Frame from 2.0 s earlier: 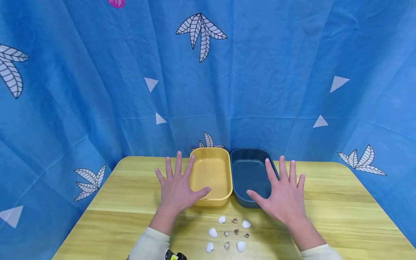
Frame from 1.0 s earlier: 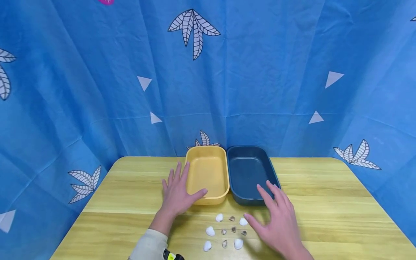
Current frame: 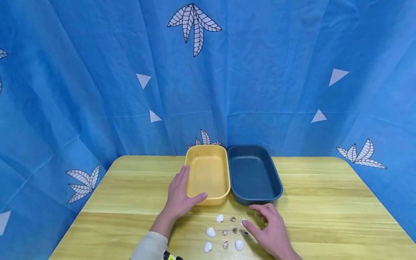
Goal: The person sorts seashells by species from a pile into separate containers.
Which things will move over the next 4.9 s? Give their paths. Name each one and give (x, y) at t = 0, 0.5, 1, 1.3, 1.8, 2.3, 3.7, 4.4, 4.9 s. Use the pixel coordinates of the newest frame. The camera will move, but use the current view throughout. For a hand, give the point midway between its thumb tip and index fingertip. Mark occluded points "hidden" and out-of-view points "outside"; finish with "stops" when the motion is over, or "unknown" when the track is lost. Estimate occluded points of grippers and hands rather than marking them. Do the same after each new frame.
white seashell: (244, 222) (244, 222) (244, 222) (245, 221) (245, 222) (246, 221) (234, 184) (222, 168) (215, 164)
right hand: (246, 214) (247, 219) (245, 219) (245, 221) (246, 222) (246, 221) (236, 185) (223, 168) (216, 164)

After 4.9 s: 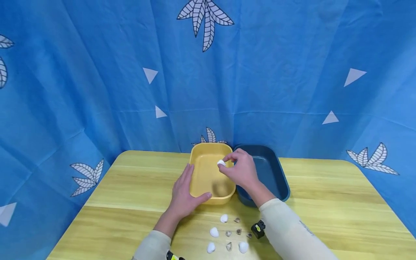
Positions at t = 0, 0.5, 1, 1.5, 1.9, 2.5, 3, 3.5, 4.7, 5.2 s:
white seashell: (221, 163) (220, 163) (220, 164) (219, 176) stops
right hand: (222, 164) (222, 163) (222, 165) (222, 165) (223, 163) (225, 165) (223, 179) (223, 198) (224, 222) (225, 220)

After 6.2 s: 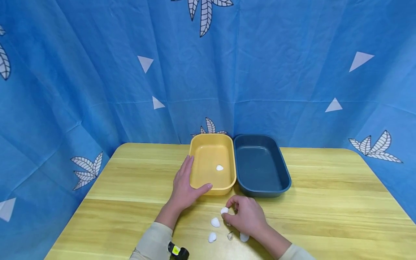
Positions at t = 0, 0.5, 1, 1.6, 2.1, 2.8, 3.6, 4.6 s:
white seashell: (225, 210) (225, 210) (226, 211) (224, 207) (222, 195) (216, 168) (209, 153) (208, 151)
right hand: (226, 210) (227, 210) (227, 211) (226, 207) (223, 195) (218, 169) (211, 154) (209, 151)

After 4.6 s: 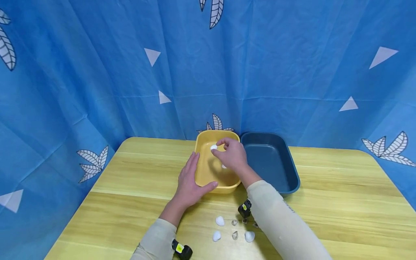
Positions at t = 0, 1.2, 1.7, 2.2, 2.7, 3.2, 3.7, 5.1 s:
white seashell: (214, 148) (213, 162) stops
right hand: (216, 148) (217, 148) (219, 156) (230, 172) (237, 190) (244, 210) (250, 226) (250, 236)

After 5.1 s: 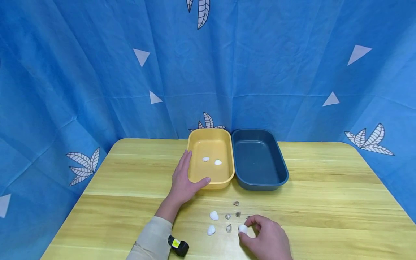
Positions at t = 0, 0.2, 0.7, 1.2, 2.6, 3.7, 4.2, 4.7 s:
white seashell: (242, 229) (243, 229) (243, 227) (240, 218) (231, 168) (218, 138) (217, 135) (217, 139)
right hand: (242, 229) (242, 229) (242, 227) (241, 218) (232, 168) (220, 139) (219, 136) (219, 141)

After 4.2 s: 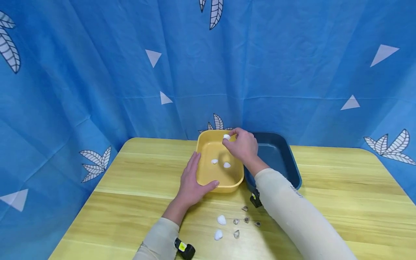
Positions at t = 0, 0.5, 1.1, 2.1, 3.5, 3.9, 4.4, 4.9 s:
white seashell: (227, 137) (226, 141) (223, 155) stops
right hand: (228, 138) (228, 143) (227, 143) (226, 144) (226, 198) (227, 206) (227, 213) (222, 217)

